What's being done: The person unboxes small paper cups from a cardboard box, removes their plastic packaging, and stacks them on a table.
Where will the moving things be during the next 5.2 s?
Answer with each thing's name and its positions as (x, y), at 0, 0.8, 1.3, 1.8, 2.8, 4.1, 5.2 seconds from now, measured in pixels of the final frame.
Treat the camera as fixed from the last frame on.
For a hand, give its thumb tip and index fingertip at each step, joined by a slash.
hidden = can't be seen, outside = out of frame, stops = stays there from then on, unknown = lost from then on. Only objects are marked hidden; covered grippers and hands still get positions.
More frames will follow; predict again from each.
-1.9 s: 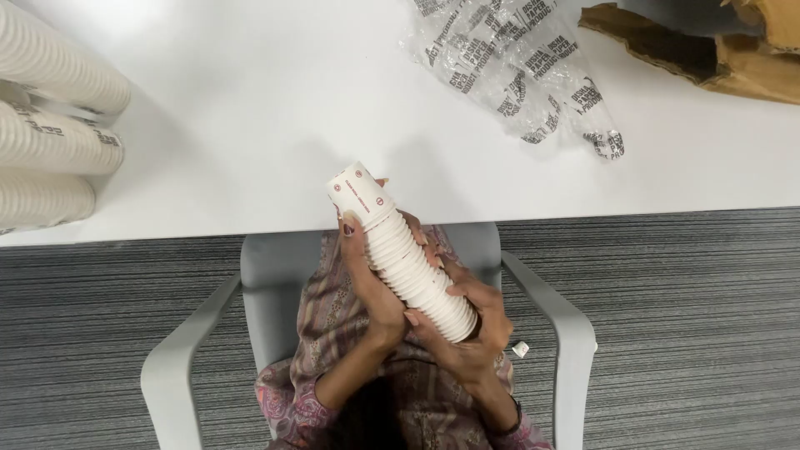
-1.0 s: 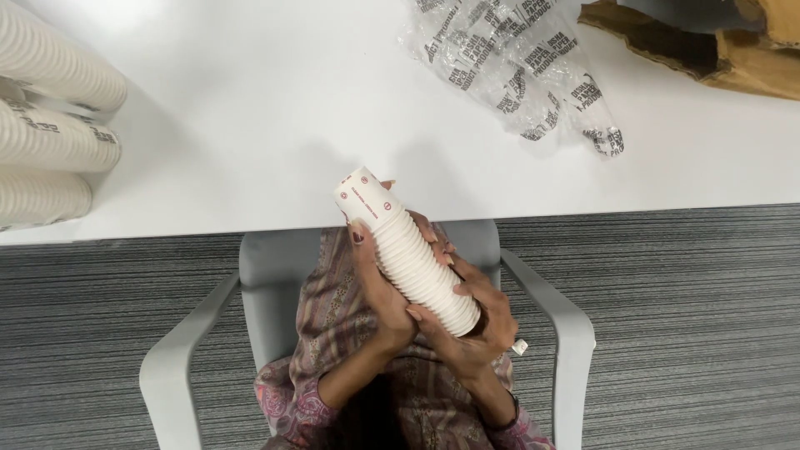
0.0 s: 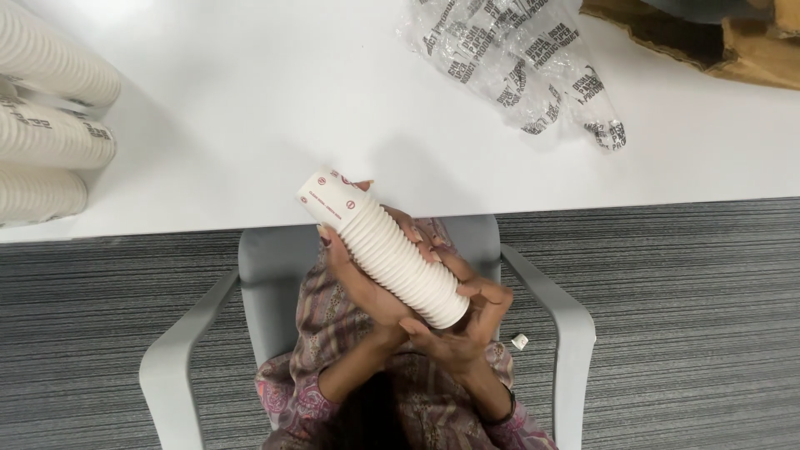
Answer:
tall stack of white paper cups: (384, 251) (366, 232) (396, 232) (441, 245) (546, 266) (467, 271) (452, 288)
clear printed plastic sleeve: (516, 85) (516, 85) (516, 85) (516, 85) (497, 54) (379, 147) (396, 147)
left hand: (325, 231)/(370, 181) (307, 213)/(355, 174) (353, 197)/(405, 181) (407, 205)/(419, 177) (453, 62)/(461, 57) (427, 207)/(435, 177) (418, 220)/(429, 197)
right hand: (403, 322)/(459, 286) (414, 300)/(445, 265) outside (414, 334)/(433, 231) (599, 338)/(553, 218) (455, 293)/(488, 242) (431, 327)/(468, 224)

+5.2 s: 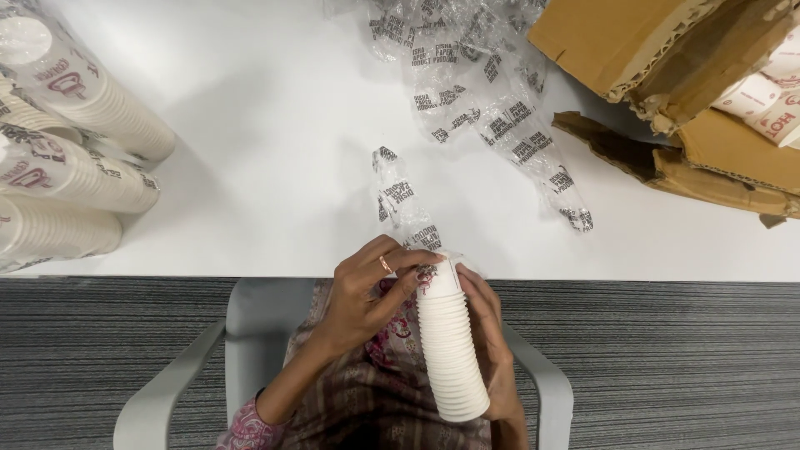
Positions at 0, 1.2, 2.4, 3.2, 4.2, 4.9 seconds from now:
tall stack of white paper cups: (449, 340) (437, 305) (421, 264) (407, 231) (462, 262) outside
clear printed plastic sleeve: (402, 210) (429, 224) (408, 249) (411, 239) (467, 253) outside
left hand: (421, 275)/(434, 256) (403, 295)/(402, 276) (409, 337)/(427, 311) (378, 265)/(400, 236) (434, 343)/(420, 267) outside
right hand: (427, 377)/(464, 281) (440, 330)/(470, 318) (434, 300)/(457, 272) (432, 336)/(420, 329) (452, 297)/(475, 302) (450, 306)/(444, 302)

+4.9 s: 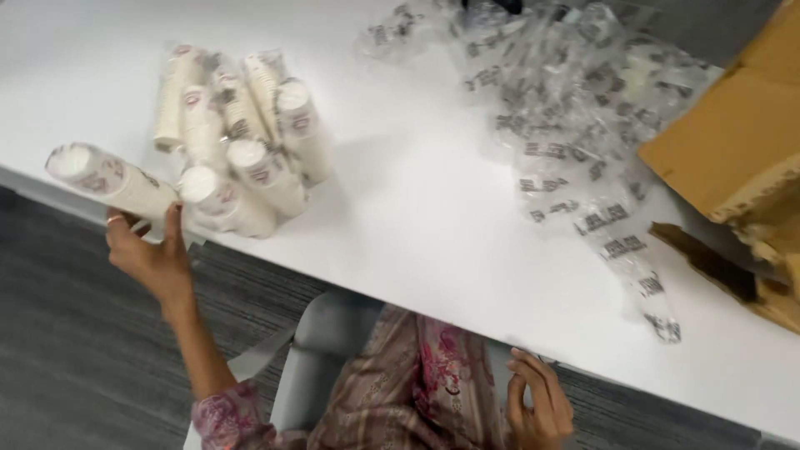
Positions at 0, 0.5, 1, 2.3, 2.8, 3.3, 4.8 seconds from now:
growing stack of white paper cups: hidden hidden outside (487, 360) hidden hidden (484, 367)
right hand: (520, 367)/(515, 360) outside outside (509, 400)/(528, 360) outside outside outside

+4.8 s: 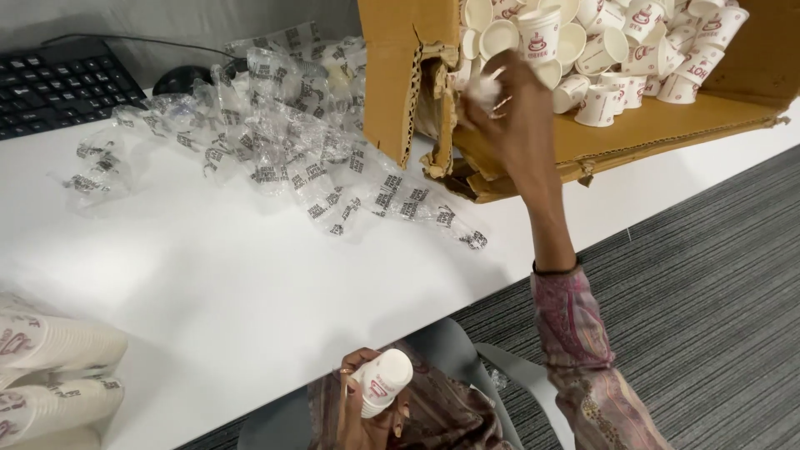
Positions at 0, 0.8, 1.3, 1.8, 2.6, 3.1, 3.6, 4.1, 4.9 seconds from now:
growing stack of white paper cups: (382, 380) (388, 388) (364, 388) (375, 399) (359, 391) (371, 399) (373, 387) (362, 389) (380, 383)
white paper cup with red print: (598, 106) (598, 105) (389, 370) hidden hidden hidden hidden hidden hidden
nested paper cups with coffee logo: (539, 35) (539, 35) (539, 35) (539, 35) (381, 380) hidden hidden hidden hidden
short stack of paper cups: (512, 109) (512, 109) (512, 109) (512, 109) (512, 109) (512, 109) (556, 115) (408, 346) hidden
left hand: (355, 374)/(371, 353) (350, 373)/(373, 356) (335, 369)/(361, 353) (333, 372)/(370, 356) (358, 382)/(354, 360) (360, 385)/(357, 354) (358, 387)/(357, 359) (368, 388)/(353, 365) (376, 385)/(360, 364)
right hand: (475, 111)/(488, 86) (594, 97)/(618, 81) (391, 374)/(374, 334) (510, 145)/(517, 138) (398, 410)/(366, 380) (579, 92)/(572, 59) (546, 130)/(567, 110) (404, 373)/(365, 391) (468, 160)/(466, 117)

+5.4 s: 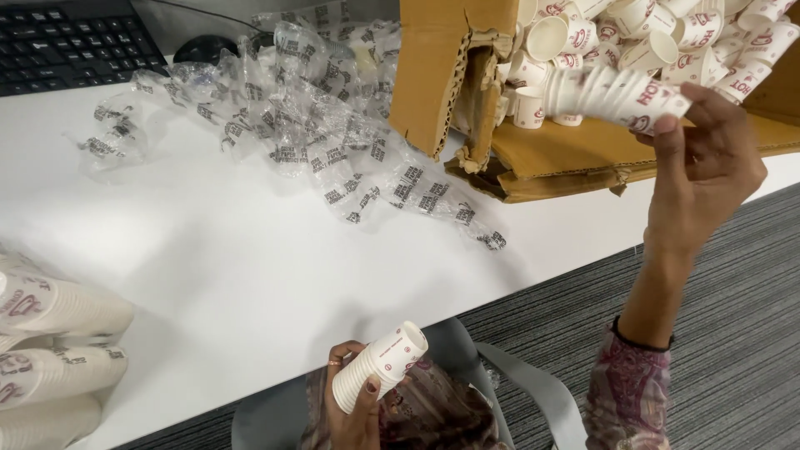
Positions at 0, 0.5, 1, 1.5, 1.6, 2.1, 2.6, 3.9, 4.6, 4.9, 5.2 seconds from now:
growing stack of white paper cups: (379, 366) (373, 355) (387, 367) (388, 354) (393, 354) (389, 360) (396, 368) (406, 375) (393, 377) (387, 381) (380, 382)
short stack of HOT paper cups: (619, 98) (618, 132) (430, 326) hidden hidden hidden hidden hidden hidden hidden hidden
few nested paper cups: hidden hidden hidden hidden hidden (598, 109) (423, 336) hidden hidden hidden hidden
white paper cup with red print: hidden hidden (521, 105) (521, 105) (521, 105) (521, 105) (521, 105) (426, 332) hidden hidden hidden
white paper cup with red print: hidden hidden (561, 101) (561, 101) (561, 101) (561, 101) (561, 101) (561, 101) (523, 233) (425, 320) hidden
left hand: (374, 370)/(361, 346) (369, 361)/(354, 336) (387, 361)/(384, 342) (367, 360)/(360, 332) (364, 363)/(366, 334) (368, 371)/(364, 331) (369, 377)/(367, 330) (378, 383)/(382, 351) (366, 384)/(372, 355) (360, 387)/(367, 358) (355, 384)/(357, 356)
right hand: (667, 112)/(691, 89) (669, 161)/(670, 136) (451, 321)/(436, 297) (481, 281)/(475, 282) (542, 180)/(533, 186) (572, 130)/(606, 93) (495, 248)/(497, 230) (476, 295)/(412, 278) (525, 240)/(504, 212) (453, 331)/(388, 312) (440, 353)/(376, 331)

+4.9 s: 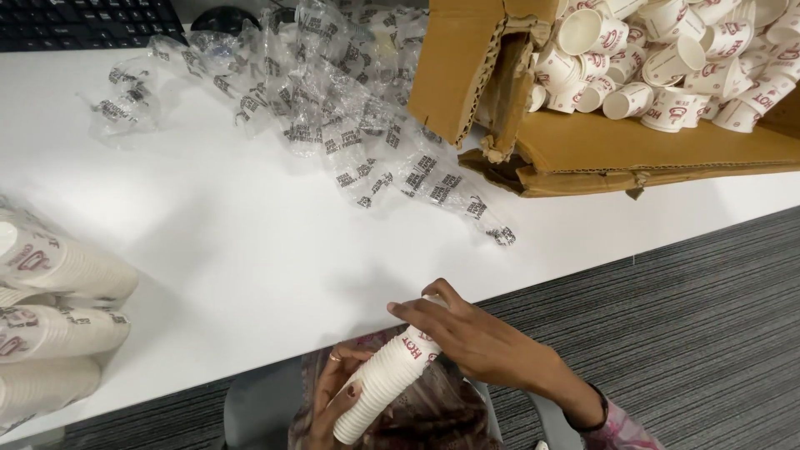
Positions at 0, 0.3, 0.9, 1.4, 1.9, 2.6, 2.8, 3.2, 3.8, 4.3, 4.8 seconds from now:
growing stack of white paper cups: (386, 378) (379, 378) (388, 374) (397, 359) (376, 381) (374, 394) (374, 393) (374, 390) (372, 387) (373, 380) (371, 378)
few nested paper cups: hidden hidden hidden (485, 238) (385, 323) hidden hidden hidden hidden hidden hidden
left hand: (359, 381)/(366, 352) (353, 378)/(357, 350) (353, 383)/(358, 343) (358, 374)/(368, 338) (366, 359)/(383, 328) (370, 365)/(395, 350) (369, 366)/(392, 348) (368, 366)/(392, 347) (369, 366)/(390, 346) (365, 363)/(388, 345) (369, 363)/(384, 339)
right hand: (456, 332)/(393, 308) (441, 353)/(379, 326) (557, 51)/(581, 14) (499, 240)/(523, 210) (398, 333)/(394, 310) (397, 367)/(401, 313) (395, 377)/(400, 314) (397, 363)/(404, 310) (390, 372)/(402, 306) (386, 386)/(400, 301) (385, 377)/(402, 300)

